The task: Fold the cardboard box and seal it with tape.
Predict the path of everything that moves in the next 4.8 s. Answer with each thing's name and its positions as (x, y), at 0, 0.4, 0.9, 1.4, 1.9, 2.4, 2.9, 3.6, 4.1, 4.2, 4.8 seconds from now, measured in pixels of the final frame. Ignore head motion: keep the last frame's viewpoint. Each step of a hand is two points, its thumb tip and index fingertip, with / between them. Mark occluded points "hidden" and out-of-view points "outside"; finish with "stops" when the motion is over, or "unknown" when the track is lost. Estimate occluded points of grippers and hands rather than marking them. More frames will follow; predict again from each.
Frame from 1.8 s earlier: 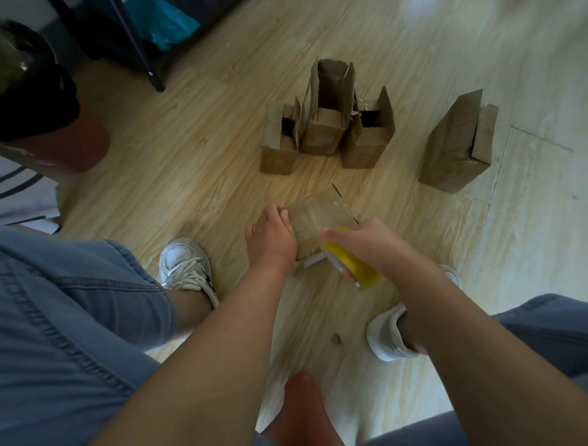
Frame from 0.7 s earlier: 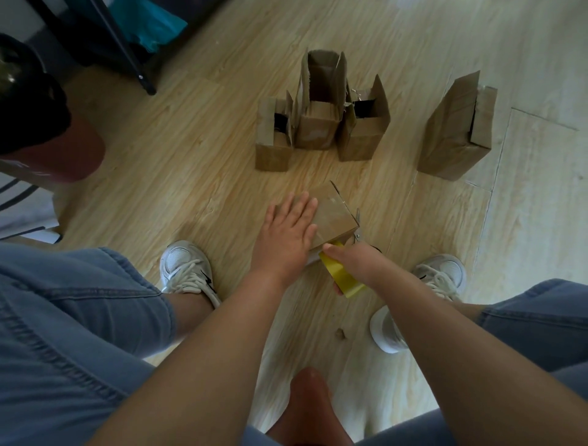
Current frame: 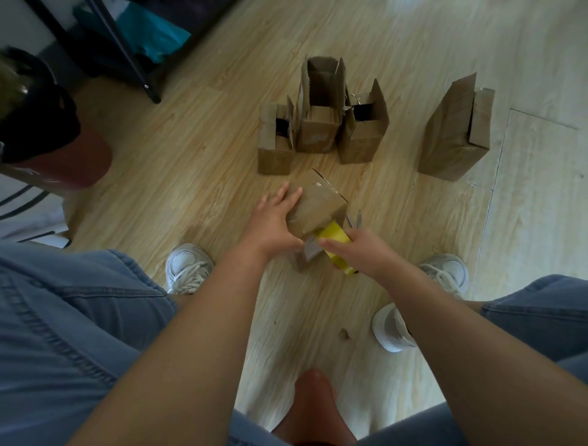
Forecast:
cardboard box with white shipping label: (314, 211) (293, 202) (285, 201) (291, 202) (291, 205) (286, 205) (284, 206) (289, 219) (289, 217) (288, 214) (281, 207)
yellow tape roll: (337, 247) (318, 210) (307, 201) (325, 229) (334, 233) (335, 236) (351, 236) (340, 244) (335, 245) (329, 242) (327, 239)
left hand: (303, 247)/(299, 185) (285, 221)/(274, 168) (281, 211)/(267, 166) (284, 210)/(269, 165) (281, 208)/(264, 169) (270, 204)/(257, 173) (260, 204)/(250, 179) (257, 221)/(250, 203) (284, 222)/(270, 194) (282, 216)/(270, 188) (296, 228)/(289, 203)
right hand: (318, 237)/(328, 253) (305, 205)/(315, 220) (299, 188)/(319, 206) (305, 207)/(325, 233) (309, 210)/(341, 230) (321, 210)/(355, 227) (334, 219)/(367, 233) (325, 224)/(350, 244) (325, 224)/(347, 244) (322, 219)/(343, 241) (316, 217)/(337, 238)

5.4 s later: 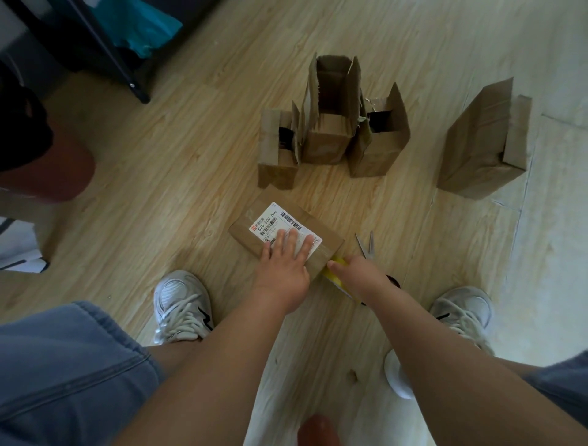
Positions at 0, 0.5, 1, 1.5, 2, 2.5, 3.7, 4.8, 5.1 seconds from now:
cardboard box with white shipping label: (287, 232) (283, 235) (289, 252) (301, 278) (299, 271) (292, 253) (314, 246) (308, 270) (308, 269)
yellow tape roll: (337, 276) (343, 281) (349, 254) (317, 246) (306, 238) (331, 266) (356, 300) (330, 246) (304, 235)
left hand: (305, 262)/(307, 229) (308, 287)/(293, 233) (307, 270)/(291, 229) (276, 257)/(286, 243) (292, 262)/(285, 235) (280, 253)/(269, 231) (300, 254)/(297, 218) (291, 263)/(277, 220) (276, 246)/(264, 221)
right hand: (329, 260)/(340, 265) (328, 261)/(340, 264) (342, 220)/(358, 253) (301, 202)/(336, 230) (291, 206)/(299, 228) (308, 225)/(347, 246) (332, 264)/(358, 279) (322, 214)/(327, 232) (291, 209)/(311, 236)

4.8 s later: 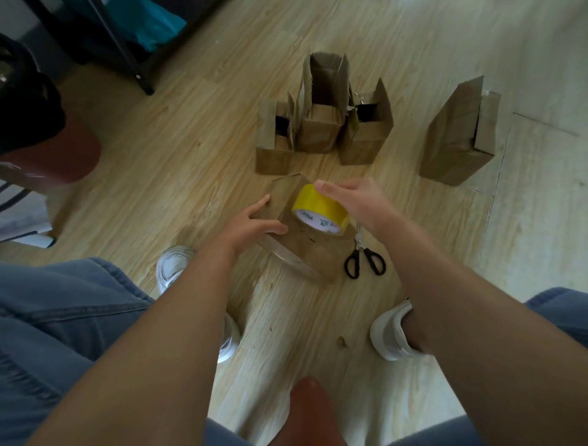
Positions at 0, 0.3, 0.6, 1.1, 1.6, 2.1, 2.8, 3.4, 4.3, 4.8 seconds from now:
cardboard box with white shipping label: (301, 237) (302, 239) (307, 247) (306, 250) (299, 241) (296, 235) (291, 223) (293, 221) (296, 221) (297, 224)
yellow tape roll: (321, 210) (298, 202) (286, 207) (286, 212) (320, 247) (319, 242) (326, 239) (338, 251) (341, 272) (341, 274)
left hand: (287, 229)/(274, 193) (273, 217)/(262, 197) (274, 236)/(262, 215) (272, 234)/(259, 214) (274, 232)/(260, 216) (297, 252)/(284, 228) (289, 241)/(276, 207) (288, 239)/(275, 205) (288, 239)/(275, 204) (294, 218)/(283, 192)
right hand: (314, 180)/(318, 200) (287, 178)/(304, 204) (277, 187)/(296, 203) (276, 189)/(292, 208) (301, 223)/(318, 249) (304, 215)/(322, 243) (307, 208)/(328, 231) (324, 222)/(346, 245) (326, 241)/(346, 269) (325, 244)/(345, 268)

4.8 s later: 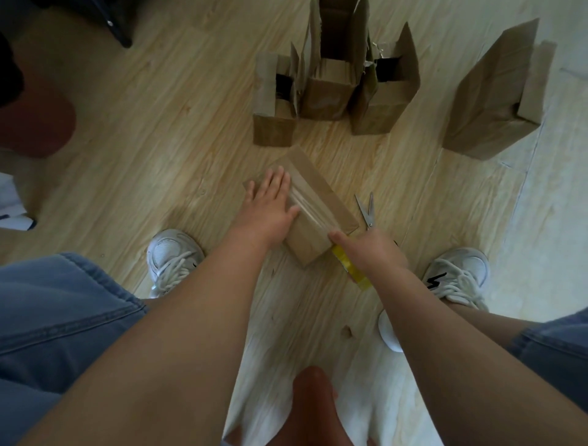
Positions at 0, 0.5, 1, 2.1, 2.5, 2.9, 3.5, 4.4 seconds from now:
cardboard box with white shipping label: (301, 206) (302, 200) (298, 197) (284, 241) (285, 238) (278, 239) stops
yellow tape roll: (350, 264) (346, 257) (348, 257) (341, 206) (343, 203) (331, 203) (335, 197) (339, 207)
black-handled scissors: (368, 221) (368, 221) (368, 221) (368, 221) (368, 221) (368, 221) (368, 221) (381, 225)
left hand: (298, 200)/(285, 168) (306, 216)/(304, 182) (311, 232)/(316, 201) (314, 235)/(315, 209) (317, 237)/(322, 207) (306, 237)/(312, 207) (301, 238)/(306, 207) (302, 237)/(306, 207)
right hand: (333, 230)/(355, 257) (334, 227)/(355, 254) (333, 224)/(354, 251) (341, 203)/(332, 190) (340, 199)/(347, 183) (336, 201)/(342, 187) (341, 186)/(350, 165) (369, 243)/(380, 256)

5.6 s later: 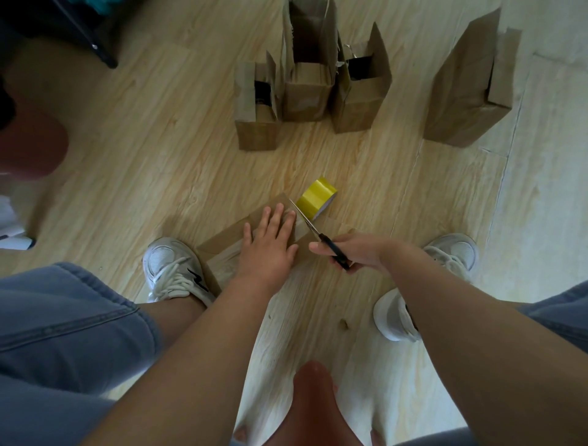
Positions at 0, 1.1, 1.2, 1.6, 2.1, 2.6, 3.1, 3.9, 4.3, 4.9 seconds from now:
yellow tape roll: (316, 199) (316, 199) (316, 199) (316, 199) (336, 200) (328, 205) (331, 200) (344, 190) (346, 198) (343, 192)
black-handled scissors: (323, 238) (329, 222) (336, 222) (346, 218) (368, 194) (390, 191) (376, 206) (370, 218) stops
left hand: (294, 239)/(288, 206) (295, 239)/(289, 206) (295, 239)/(289, 206) (305, 216)/(296, 199) (333, 208)/(315, 195) (323, 217)/(306, 205) (322, 210)/(311, 197) (325, 192)/(324, 176) (323, 185)/(330, 180) (289, 173)/(279, 150)
right hand: (306, 242)/(330, 262) (315, 220)/(324, 242) (323, 219)/(329, 240) (337, 211)/(341, 237) (358, 197)/(362, 227) (382, 187)/(375, 215) (367, 221)/(384, 237) (340, 206)/(351, 187) (335, 207)/(350, 202) (349, 208)/(349, 206)

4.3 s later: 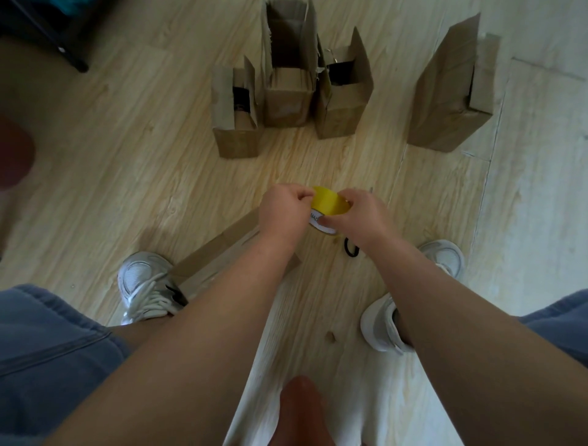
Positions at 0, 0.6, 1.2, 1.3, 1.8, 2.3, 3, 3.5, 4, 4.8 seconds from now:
cardboard box with white shipping label: (230, 257) (230, 257) (237, 264) (234, 267) (225, 264) (226, 266) (281, 264) (280, 261) (280, 256) (283, 255)
yellow tape roll: (329, 209) (327, 202) (340, 205) stops
left hand: (305, 196)/(312, 190) (270, 183)/(259, 159) (230, 225)/(229, 206) (235, 235)/(226, 213) (258, 260)/(234, 224) (260, 260)/(234, 223) (269, 261)/(252, 243) (270, 261)/(256, 240) (271, 260)/(259, 237) (271, 254)/(254, 238)
right hand: (318, 218)/(334, 213) (333, 217)/(333, 215) (322, 207)/(316, 202) (298, 213)/(294, 202) (274, 235)/(272, 215) (284, 245)/(283, 242) (287, 253)/(314, 248) (283, 242)/(317, 244) (281, 214)/(311, 232) (278, 261)/(309, 243)

